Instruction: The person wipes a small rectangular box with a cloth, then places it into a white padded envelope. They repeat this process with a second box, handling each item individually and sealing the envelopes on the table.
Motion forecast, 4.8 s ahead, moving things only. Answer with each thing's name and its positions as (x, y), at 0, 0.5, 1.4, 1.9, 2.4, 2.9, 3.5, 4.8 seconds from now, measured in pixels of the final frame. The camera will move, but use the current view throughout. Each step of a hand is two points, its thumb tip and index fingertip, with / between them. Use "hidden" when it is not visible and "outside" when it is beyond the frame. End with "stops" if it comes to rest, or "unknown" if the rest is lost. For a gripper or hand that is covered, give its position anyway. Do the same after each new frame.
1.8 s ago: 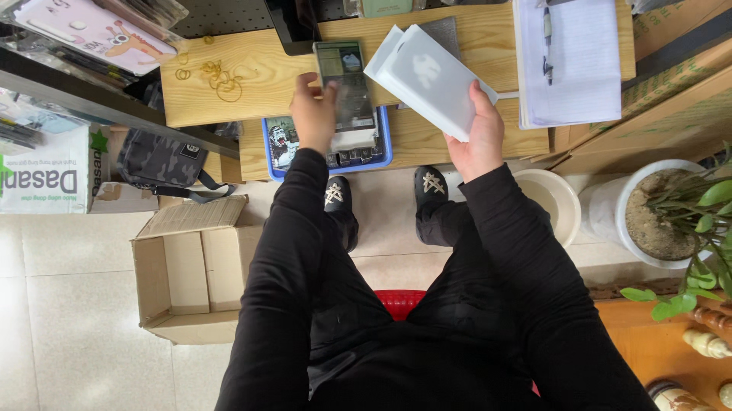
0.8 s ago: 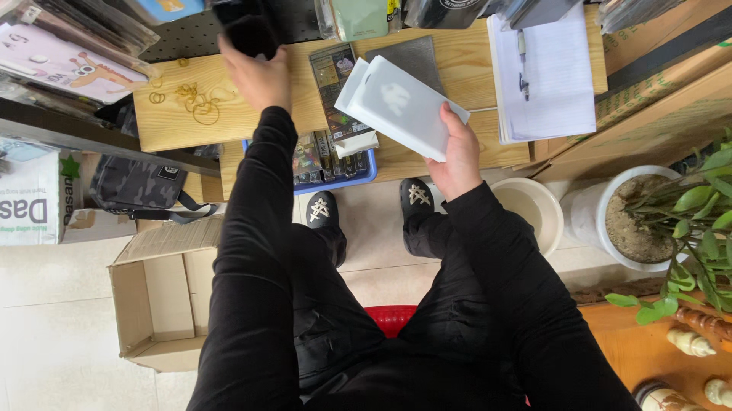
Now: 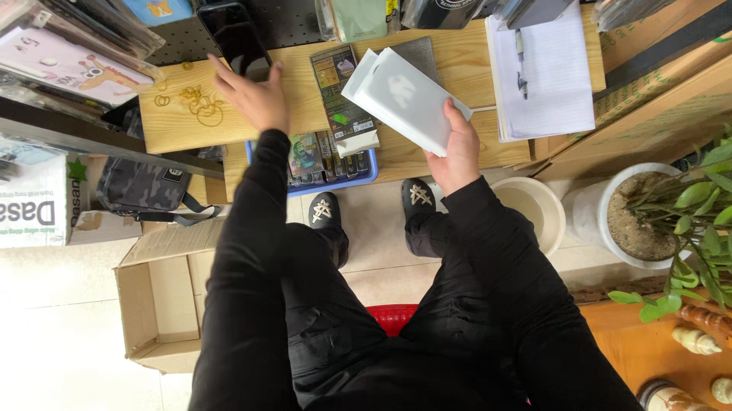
dark printed screen protector box: (341, 94) (317, 88) (279, 92) stops
stack of white sleeves: (406, 100) (439, 117) (276, 133) (267, 126) (309, 98) (317, 85) (317, 83) (253, 96)
gray cleaning cloth: (416, 57) (416, 57) (405, 72) (450, 74) stops
left hand: (281, 59)/(198, 50) (357, 132)/(326, 102) (308, 127)/(302, 114) (332, 121)/(321, 104) (374, 97)/(368, 76) (371, 95)/(356, 79) (367, 95)/(358, 96) (368, 109)/(349, 91)
right hand: (448, 105)/(442, 105) (462, 102)/(460, 110) (369, 103)/(374, 77) (419, 87)/(428, 58) (384, 97)/(386, 77) (381, 94)/(383, 88) (384, 103)/(390, 105) (375, 122)/(379, 101)

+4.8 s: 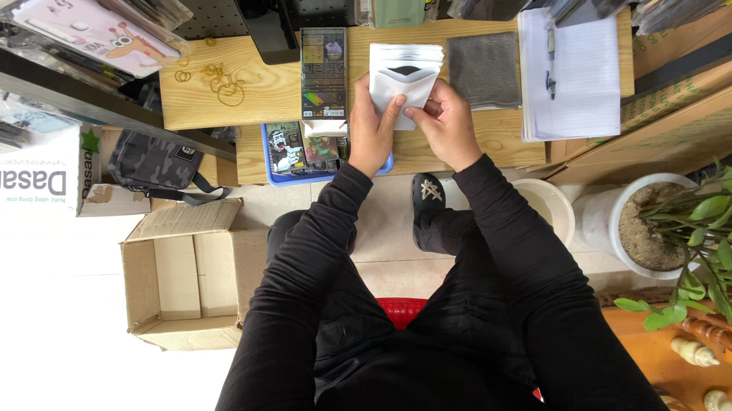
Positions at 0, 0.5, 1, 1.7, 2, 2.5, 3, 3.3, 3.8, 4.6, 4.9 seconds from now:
stack of white sleeves: (404, 80) (384, 85) (378, 96) (399, 78) (402, 78) (411, 77) stops
single white sleeve: hidden hidden hidden hidden hidden (418, 73) (418, 79) (369, 97) (362, 125) (429, 185) (437, 191)
black glass screen protector: hidden hidden hidden hidden hidden hidden hidden hidden hidden (448, 125) (463, 130)
left hand: (401, 101)/(382, 81) (416, 105)/(385, 79) (368, 90)/(371, 86) (361, 120)/(331, 84) (398, 134)/(381, 100) (401, 145)/(384, 104) (396, 132)/(385, 108) (338, 97)/(391, 85) (318, 115)/(403, 109) (405, 151)/(469, 183) (423, 156)/(472, 186)
right hand: (405, 115)/(411, 93) (399, 129)/(406, 123) (398, 123)/(391, 123) (405, 105)/(418, 102) (400, 108)/(426, 97) (419, 108)/(430, 107) (441, 103)/(440, 106) (402, 133)/(401, 135) (382, 174)/(383, 180) (477, 125)/(444, 125) (471, 121)/(475, 129)

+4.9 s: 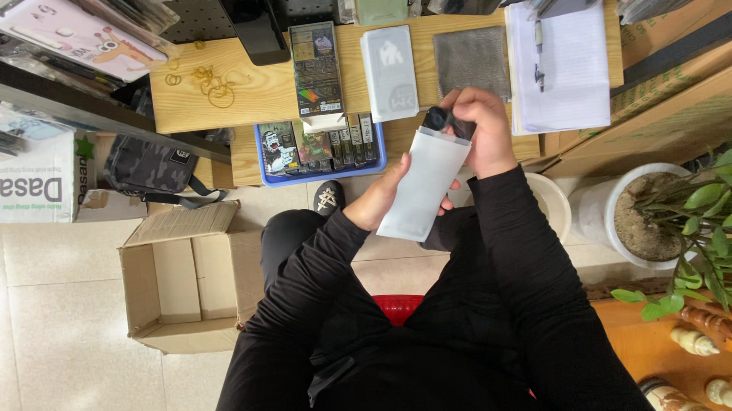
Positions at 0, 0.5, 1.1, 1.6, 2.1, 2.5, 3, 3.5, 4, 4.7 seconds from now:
single white sleeve: (423, 185) (433, 202) (438, 197) (435, 205) (423, 220) (403, 233) (361, 116) (300, 96) stops
black glass screen protector: (448, 124) (490, 111) (484, 110) (476, 118) (443, 146) (413, 176) (388, 155) (342, 132) (343, 130) (339, 126)
left hand: (408, 150)/(458, 180) (427, 188)/(469, 196) (431, 192)/(470, 197) (424, 217)/(468, 200) (409, 159)/(468, 168) (382, 136)/(449, 162) (359, 132)/(404, 129) (306, 116)/(345, 94) (305, 108)/(360, 98) (307, 109)/(361, 96)
right hand: (456, 114)/(460, 122) (554, 59)/(511, 50) (533, 55)/(486, 66) (528, 58)/(478, 72) (485, 69)/(442, 83) (448, 87)/(405, 101) (415, 137)/(400, 90) (361, 210)/(334, 168) (360, 216)/(330, 183) (359, 220)/(332, 180)

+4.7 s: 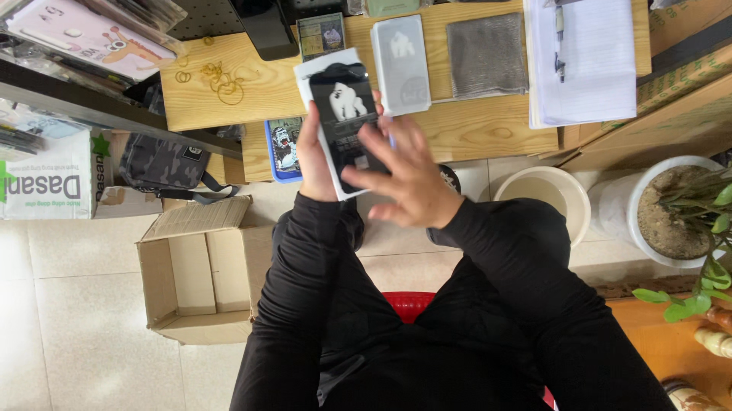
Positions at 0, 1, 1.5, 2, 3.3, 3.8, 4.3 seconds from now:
single white sleeve: (309, 96) (369, 189) (309, 105) (345, 107) (384, 130) (364, 119) (359, 113)
black glass screen protector: (349, 126) (405, 154) (344, 117) (373, 128) (406, 150) (399, 144) (394, 142)
left hand: (316, 108)/(371, 94) (382, 136)/(416, 138) (307, 107)/(361, 95) (339, 112)/(390, 109) (387, 139)/(412, 122) (368, 135)/(415, 128) (367, 123)/(384, 130)
right hand: (370, 222)/(342, 181) (430, 157)/(399, 111) (358, 235)/(329, 195) (369, 206)/(338, 178) (410, 169)/(400, 106) (424, 141)/(432, 80) (425, 152)/(420, 84)

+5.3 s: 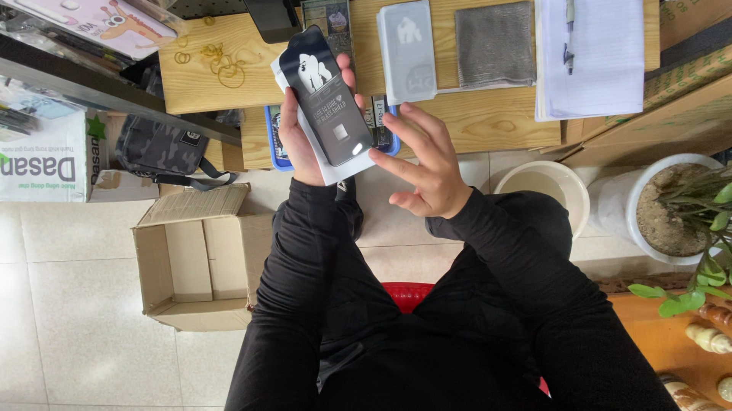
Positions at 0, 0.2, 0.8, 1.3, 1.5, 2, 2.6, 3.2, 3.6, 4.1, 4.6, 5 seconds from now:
single white sleeve: (339, 169) (346, 165) (365, 167) (361, 163) (362, 162) (345, 130) (360, 115) (401, 129) (365, 117) (384, 127) (409, 136) (409, 143)
black glass screen protector: (326, 97) (326, 95) (350, 103) (336, 103) (338, 103) (358, 106) (380, 118) (420, 129) (384, 113) (407, 109) (431, 133) (439, 136)
left hand: (292, 94)/(332, 60) (289, 91)/(330, 56) (306, 96)/(365, 79) (289, 96)/(350, 75) (292, 94)/(344, 71) (327, 93)/(345, 77) (369, 102)/(351, 72) (435, 176)/(404, 80) (392, 121)/(350, 60) (399, 140)/(377, 71) (437, 180)/(412, 85) (443, 195)/(421, 99)
right hand: (399, 209)/(370, 158) (402, 199)/(374, 149) (387, 208)/(360, 163) (407, 188)/(383, 142) (405, 192)/(381, 145) (386, 218)/(362, 176) (407, 199)/(374, 161) (460, 136)/(430, 95) (413, 186)/(386, 152) (433, 161)/(403, 121) (470, 135)/(439, 93) (494, 104)/(439, 86)

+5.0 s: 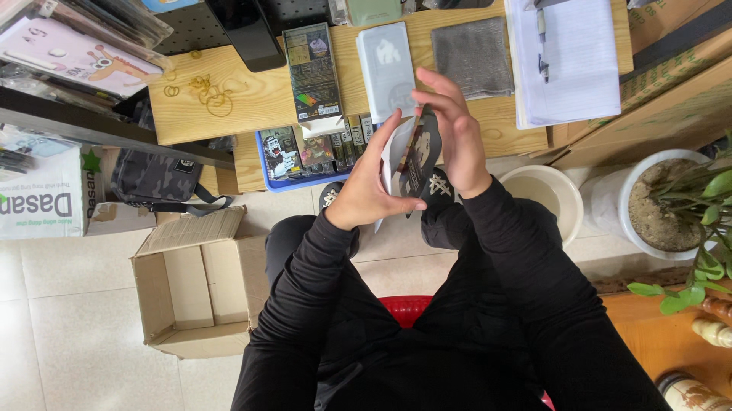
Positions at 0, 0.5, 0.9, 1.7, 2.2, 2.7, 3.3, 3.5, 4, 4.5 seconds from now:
single white sleeve: (389, 162) (349, 139) (356, 146) (352, 135) (352, 137) (353, 138) (358, 141) (358, 141) (386, 145) (358, 196)
black glass screen protector: (416, 154) (448, 135) (440, 154) (420, 137) (442, 148) (428, 139) (423, 146) (421, 149) (404, 134) (381, 145)
left hand: (426, 210)/(397, 119) (381, 147)/(336, 92) (369, 140)/(364, 115) (373, 134)/(355, 116) (368, 132)/(355, 118) (370, 132)/(358, 119) (374, 141)/(373, 122) (378, 148)/(377, 126) (419, 175)/(388, 113) (345, 141)/(404, 143)
right hand: (463, 123)/(411, 107) (500, 102)/(418, 89) (500, 125)/(406, 105) (441, 122)/(412, 92) (486, 101)/(419, 100) (460, 94)/(418, 100) (466, 106)/(401, 96) (463, 114)/(401, 100) (414, 139)/(413, 85) (417, 143)/(416, 108)

